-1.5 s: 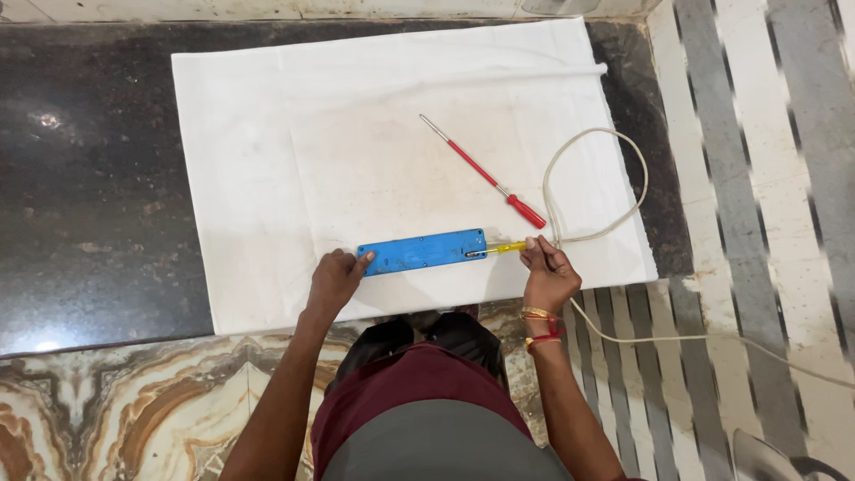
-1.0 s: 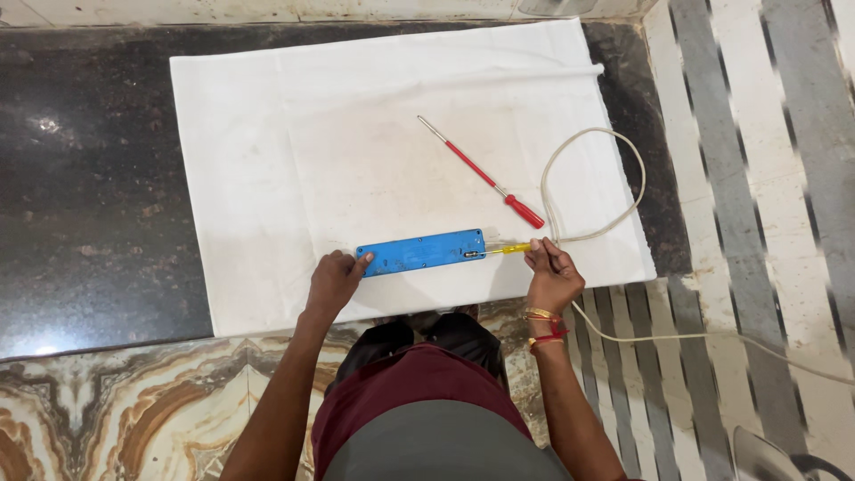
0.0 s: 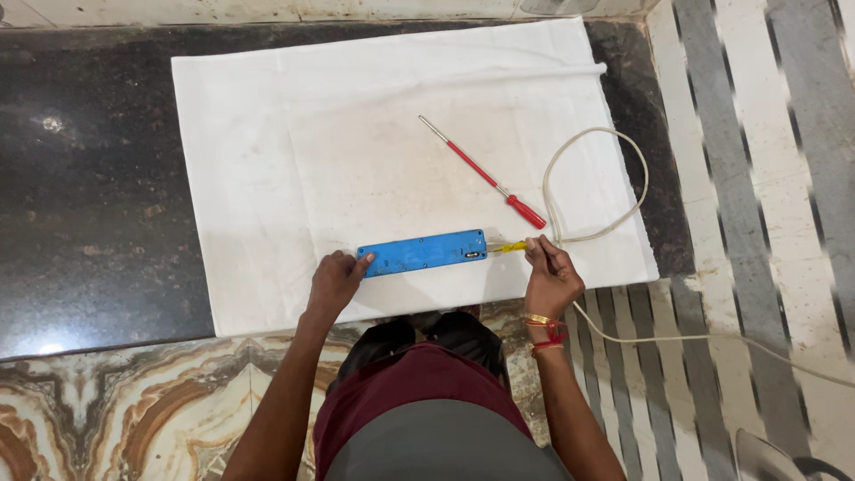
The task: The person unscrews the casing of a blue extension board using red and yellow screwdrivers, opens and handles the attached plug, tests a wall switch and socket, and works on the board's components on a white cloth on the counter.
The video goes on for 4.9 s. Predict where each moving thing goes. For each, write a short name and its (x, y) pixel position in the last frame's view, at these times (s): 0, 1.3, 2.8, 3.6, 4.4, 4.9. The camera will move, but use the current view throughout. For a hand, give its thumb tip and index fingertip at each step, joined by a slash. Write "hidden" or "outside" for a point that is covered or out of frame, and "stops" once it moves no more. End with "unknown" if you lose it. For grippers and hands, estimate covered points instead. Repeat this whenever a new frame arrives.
small yellow screwdriver: (509, 247) (478, 208) stops
left hand: (377, 247)/(356, 275) (357, 255)/(351, 274) (551, 349)/(562, 340) outside outside outside
right hand: (535, 230)/(542, 224) (534, 273)/(533, 274) (632, 467)/(621, 459) outside outside outside

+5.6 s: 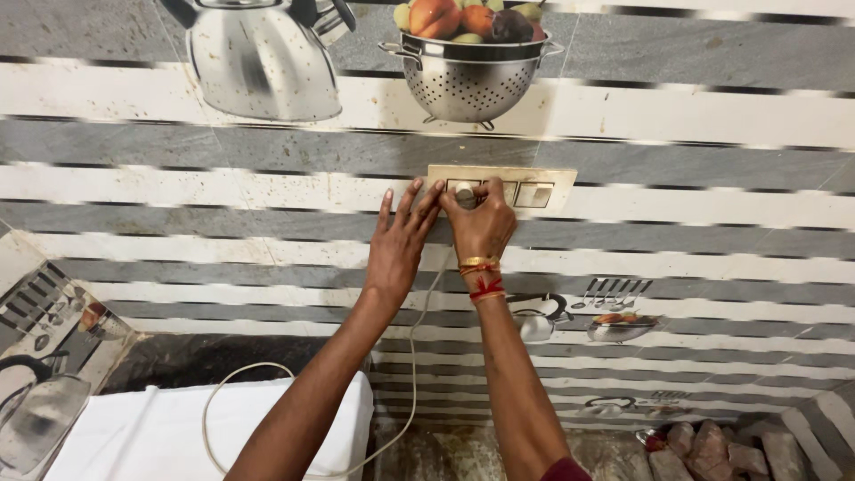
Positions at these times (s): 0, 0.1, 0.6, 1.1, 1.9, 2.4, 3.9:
white three-pin plug with cord: (464, 196) (465, 199) (449, 237) (474, 364) outside outside outside
left hand: (405, 237)/(441, 193) (407, 238)/(442, 194) (415, 239)/(445, 191) (427, 354)/(417, 308) outside/(424, 479) outside outside
right hand: (444, 185)/(475, 191) (443, 188)/(473, 192) (432, 230)/(458, 239) (464, 371)/(480, 356) outside (440, 431)/(431, 421) (305, 347)/(296, 330)

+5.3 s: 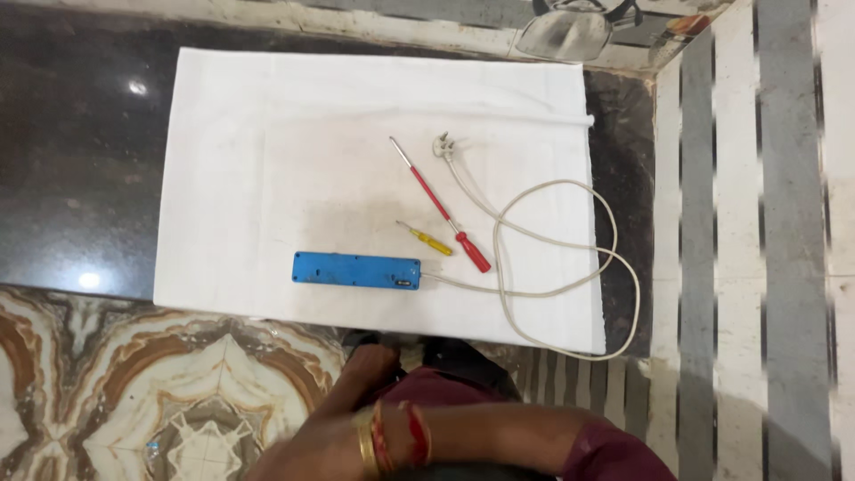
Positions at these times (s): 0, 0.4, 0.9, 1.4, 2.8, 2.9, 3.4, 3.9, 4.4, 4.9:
long red screwdriver: (442, 208) (442, 208) (442, 208) (439, 209) (510, 293) (510, 294) (455, 292) (451, 285) (434, 282) (408, 270)
left hand: (405, 372)/(400, 370) (364, 338)/(365, 332) (350, 282)/(351, 268) (381, 284)/(381, 254) (401, 293)/(409, 262) stops

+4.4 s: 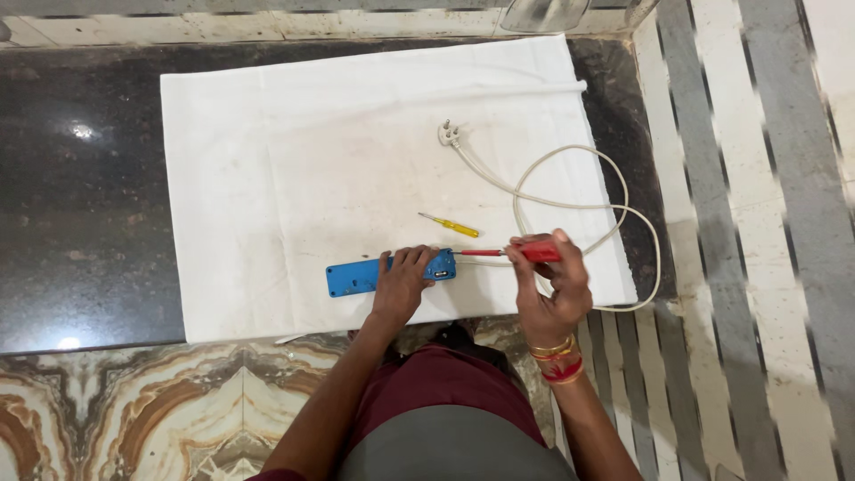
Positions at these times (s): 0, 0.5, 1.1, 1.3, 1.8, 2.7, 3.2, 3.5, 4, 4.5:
long red screwdriver: (508, 253) (485, 245) (472, 232) (470, 232) (473, 224) (477, 224) (462, 225) (463, 227) (474, 218) (475, 226)
right hand: (511, 250)/(557, 228) (485, 243)/(503, 220) (465, 229)/(482, 202) (470, 225)/(482, 201) (467, 214)/(483, 190) (472, 209)/(483, 186) (441, 217)/(461, 191) (462, 214)/(461, 191) (470, 204)/(481, 178) (463, 219)/(480, 190)

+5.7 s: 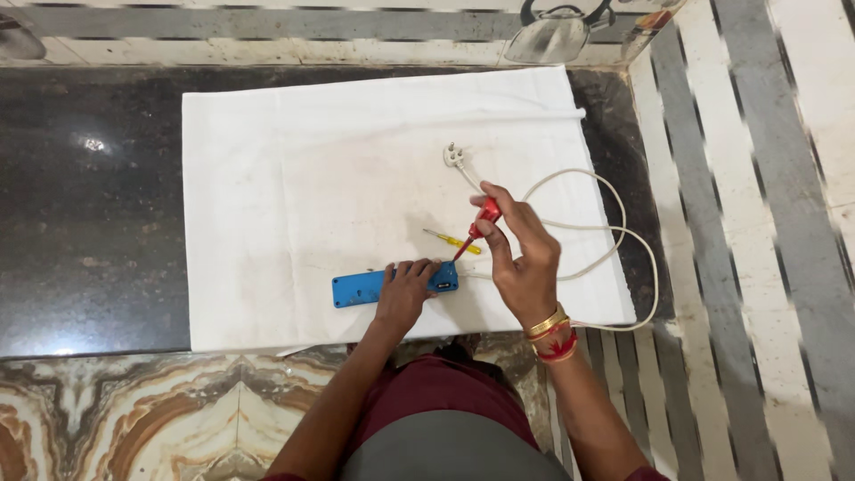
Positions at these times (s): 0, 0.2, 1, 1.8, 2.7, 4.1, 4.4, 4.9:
left hand: (435, 293)/(438, 259) (435, 294)/(438, 259) (434, 295)/(437, 261) (433, 296)/(436, 262) (434, 294)/(437, 260) (482, 235)/(475, 219) (485, 245)/(472, 209) (489, 238)/(470, 226)
right hand: (477, 224)/(483, 190) (460, 229)/(476, 198) (473, 231)/(476, 196) (475, 223)/(476, 192) (468, 217)/(474, 186) (479, 216)/(486, 181) stops

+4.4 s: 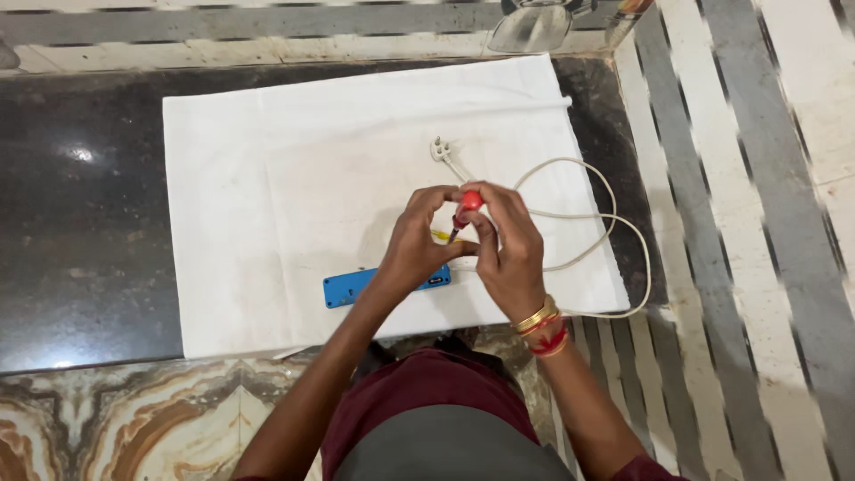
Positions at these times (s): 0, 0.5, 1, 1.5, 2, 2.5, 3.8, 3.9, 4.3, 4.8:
right hand: (471, 213)/(474, 183) (469, 215)/(478, 175) (461, 216)/(463, 174) (464, 210)/(460, 183) (460, 210)/(457, 185) (444, 219)/(450, 175) (475, 218)/(478, 192) (468, 224)/(480, 198) (461, 225)/(468, 193) (470, 221)/(479, 193)

